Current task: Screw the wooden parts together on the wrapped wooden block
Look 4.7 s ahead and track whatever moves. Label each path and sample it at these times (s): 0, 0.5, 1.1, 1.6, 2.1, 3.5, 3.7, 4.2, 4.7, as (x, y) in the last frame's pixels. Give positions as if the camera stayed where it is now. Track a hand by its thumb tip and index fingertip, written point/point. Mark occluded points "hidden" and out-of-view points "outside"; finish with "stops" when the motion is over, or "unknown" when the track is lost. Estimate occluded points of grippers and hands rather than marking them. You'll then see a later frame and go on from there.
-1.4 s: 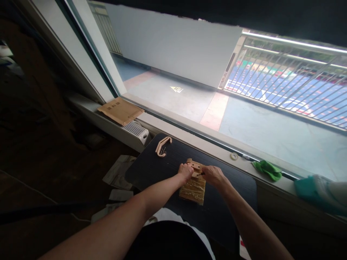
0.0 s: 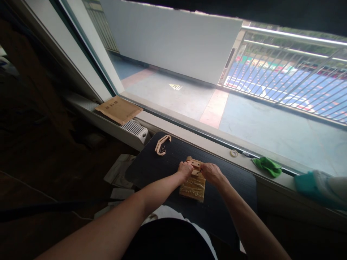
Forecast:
small black-handled screwdriver: (201, 170) (201, 170) (201, 171) (201, 171) (201, 171) (203, 172) (205, 173) (204, 181) (203, 181)
right hand: (202, 170)/(201, 172) (203, 170)/(201, 172) (203, 170)/(201, 172) (205, 171)/(202, 173) (204, 170)/(201, 171) (204, 171)/(204, 174) (206, 175)/(206, 178) (203, 182)/(204, 188) (204, 184)/(206, 188)

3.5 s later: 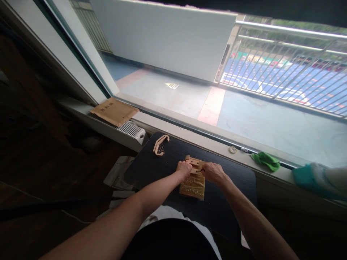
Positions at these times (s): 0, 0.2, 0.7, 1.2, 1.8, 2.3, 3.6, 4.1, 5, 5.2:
small black-handled screwdriver: (202, 170) (204, 171) (204, 179) (203, 179) (207, 176) (204, 175) (200, 169) stops
right hand: (203, 169)/(203, 172) (205, 173)/(206, 176) (203, 180)/(204, 186) (204, 182)/(206, 186) (209, 179)/(206, 177) (205, 177)/(202, 175) (202, 169)/(200, 171) stops

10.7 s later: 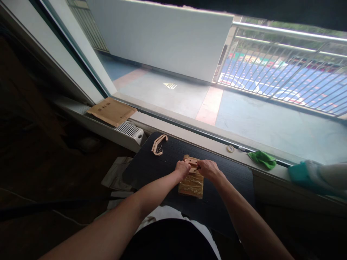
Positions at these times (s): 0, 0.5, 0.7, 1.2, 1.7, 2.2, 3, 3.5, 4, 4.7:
wooden slat assembly with holes: (193, 164) (193, 164) (193, 164) (195, 165) (195, 169) (194, 176) stops
plastic-wrapped wooden block: (191, 186) (191, 186) (191, 186) (192, 186) (191, 192) (190, 199) stops
small black-handled screwdriver: (198, 168) (198, 168) (196, 168) (198, 173) (199, 178) (200, 184) (200, 182) (200, 182) (200, 182) (198, 181)
left hand: (189, 170)/(188, 169) (189, 170)/(188, 169) (188, 170)/(188, 169) (188, 171)/(188, 170) (186, 177)/(187, 177) (187, 181)/(188, 181) stops
right hand: (200, 168)/(198, 169) (200, 168)/(198, 169) (199, 168)/(197, 169) (200, 170)/(198, 173) (200, 177)/(198, 180) (202, 184)/(199, 184) (201, 185)/(199, 183) (201, 185)/(199, 183) (200, 184)/(198, 182) (199, 182)/(198, 183)

